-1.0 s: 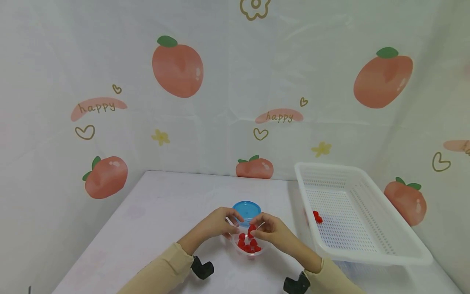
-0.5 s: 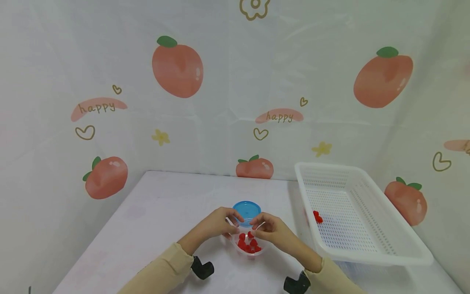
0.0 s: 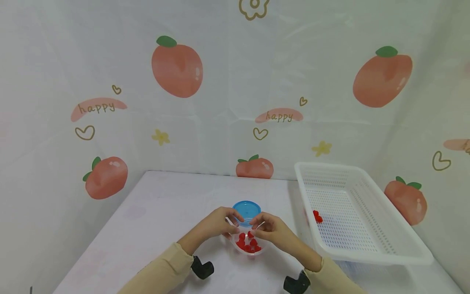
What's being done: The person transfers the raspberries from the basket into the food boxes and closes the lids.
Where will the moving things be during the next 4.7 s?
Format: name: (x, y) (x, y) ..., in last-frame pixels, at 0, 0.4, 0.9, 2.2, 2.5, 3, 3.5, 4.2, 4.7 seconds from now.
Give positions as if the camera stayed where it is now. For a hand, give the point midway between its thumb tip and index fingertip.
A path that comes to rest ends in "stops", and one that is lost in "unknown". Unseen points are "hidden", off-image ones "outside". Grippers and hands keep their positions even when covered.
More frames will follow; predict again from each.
red raspberry: (316, 213) (316, 213) (316, 213) (316, 213) (316, 213) (316, 213) (316, 212) (318, 202) (322, 182)
right hand: (250, 231) (252, 227) (272, 198) (318, 180) (316, 190) (315, 209) (315, 217) (317, 208) (319, 184)

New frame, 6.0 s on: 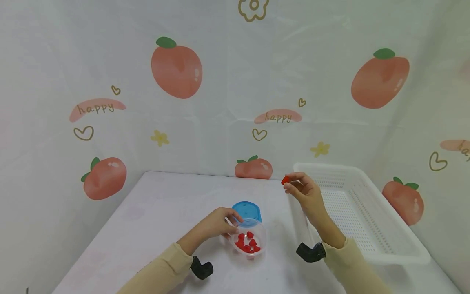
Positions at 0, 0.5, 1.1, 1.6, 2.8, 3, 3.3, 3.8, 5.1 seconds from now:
red raspberry: (286, 180) (267, 202) (257, 220) (256, 224) (247, 241) (247, 241) (247, 241) (247, 241) hidden
right hand: (284, 183) (265, 204) (255, 222) (252, 227) (250, 232) (250, 231) (251, 227) (272, 197) (316, 184)

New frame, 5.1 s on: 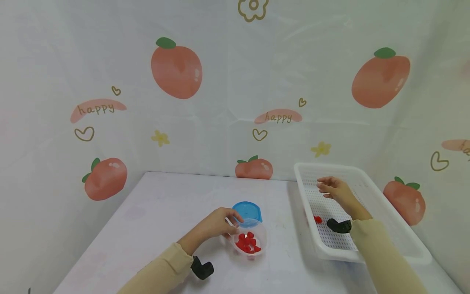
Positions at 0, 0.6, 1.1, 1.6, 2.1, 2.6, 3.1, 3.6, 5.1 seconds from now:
red raspberry: (319, 220) (319, 220) (318, 219) (318, 218) (320, 203) (323, 187) (329, 175) (331, 167) (266, 209)
right hand: (317, 184) (318, 213) (319, 222) (319, 222) (320, 207) (323, 189) (328, 176) (328, 167) (263, 211)

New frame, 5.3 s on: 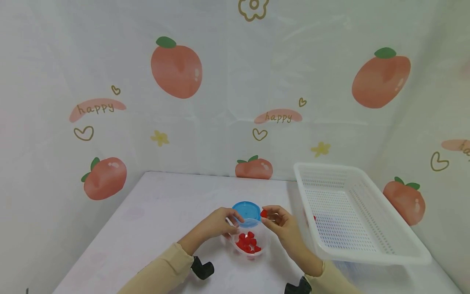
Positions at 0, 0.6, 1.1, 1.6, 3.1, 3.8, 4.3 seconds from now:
red raspberry: (264, 214) (261, 222) (259, 225) (256, 241) stops
right hand: (261, 216) (257, 225) (256, 227) (256, 227) (283, 188) (317, 168) (319, 175)

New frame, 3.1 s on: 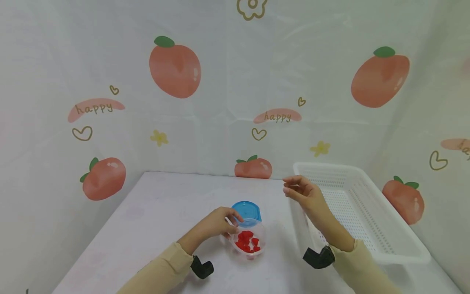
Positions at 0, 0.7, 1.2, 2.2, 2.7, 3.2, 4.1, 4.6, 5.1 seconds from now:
red raspberry: hidden hidden hidden hidden hidden (313, 209) (315, 187) (319, 178) (313, 167)
right hand: (283, 187) (316, 167) (318, 174) (308, 202) (310, 210) (310, 211) (313, 188) (318, 177) (310, 167)

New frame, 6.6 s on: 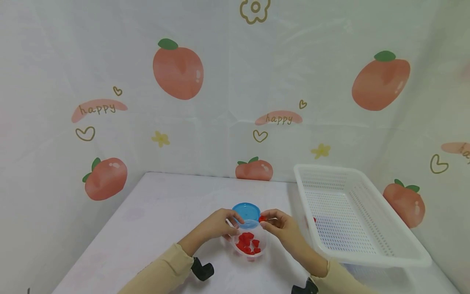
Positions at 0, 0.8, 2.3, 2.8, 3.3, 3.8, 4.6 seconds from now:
red raspberry: (262, 220) (259, 229) (257, 239) stops
right hand: (259, 221) (255, 231) (256, 230) (263, 217) (295, 184) (314, 176) (308, 201)

